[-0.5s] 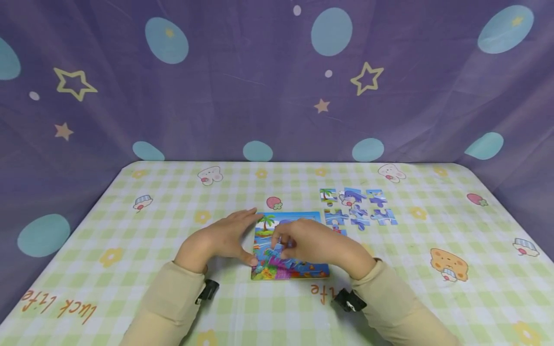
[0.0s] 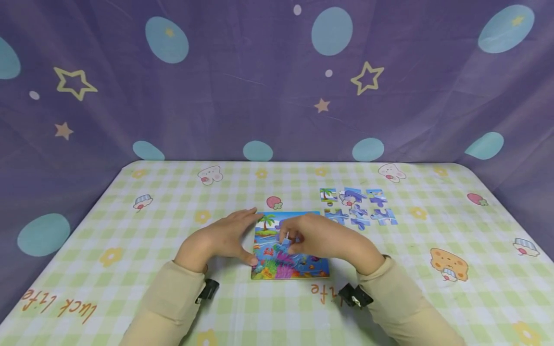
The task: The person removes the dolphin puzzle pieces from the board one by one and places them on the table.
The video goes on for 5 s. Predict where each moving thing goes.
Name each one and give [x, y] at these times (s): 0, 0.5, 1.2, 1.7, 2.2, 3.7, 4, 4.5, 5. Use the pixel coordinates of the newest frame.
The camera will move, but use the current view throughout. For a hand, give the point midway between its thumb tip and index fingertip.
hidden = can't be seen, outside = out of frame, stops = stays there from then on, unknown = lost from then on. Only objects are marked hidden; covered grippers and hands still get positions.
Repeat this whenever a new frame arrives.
puzzle piece with pink coral: [287, 257] [297, 251] [311, 246] [331, 243] [348, 240] [367, 240] stops
right hand: [279, 250] [290, 245] [302, 237] [321, 237] [338, 235] [351, 232] [345, 232] [326, 236] [309, 245]

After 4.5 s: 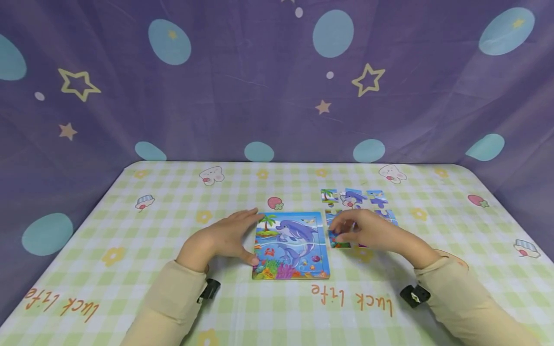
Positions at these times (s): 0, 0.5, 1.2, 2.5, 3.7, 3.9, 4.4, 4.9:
blue corner puzzle piece with red fish: [315, 263] [315, 263] [313, 263] [311, 260] [346, 247] [352, 245] [365, 240] [376, 236]
right hand: [327, 237] [310, 245] [303, 255] [307, 250] [343, 237] [348, 234] [355, 227] [364, 224]

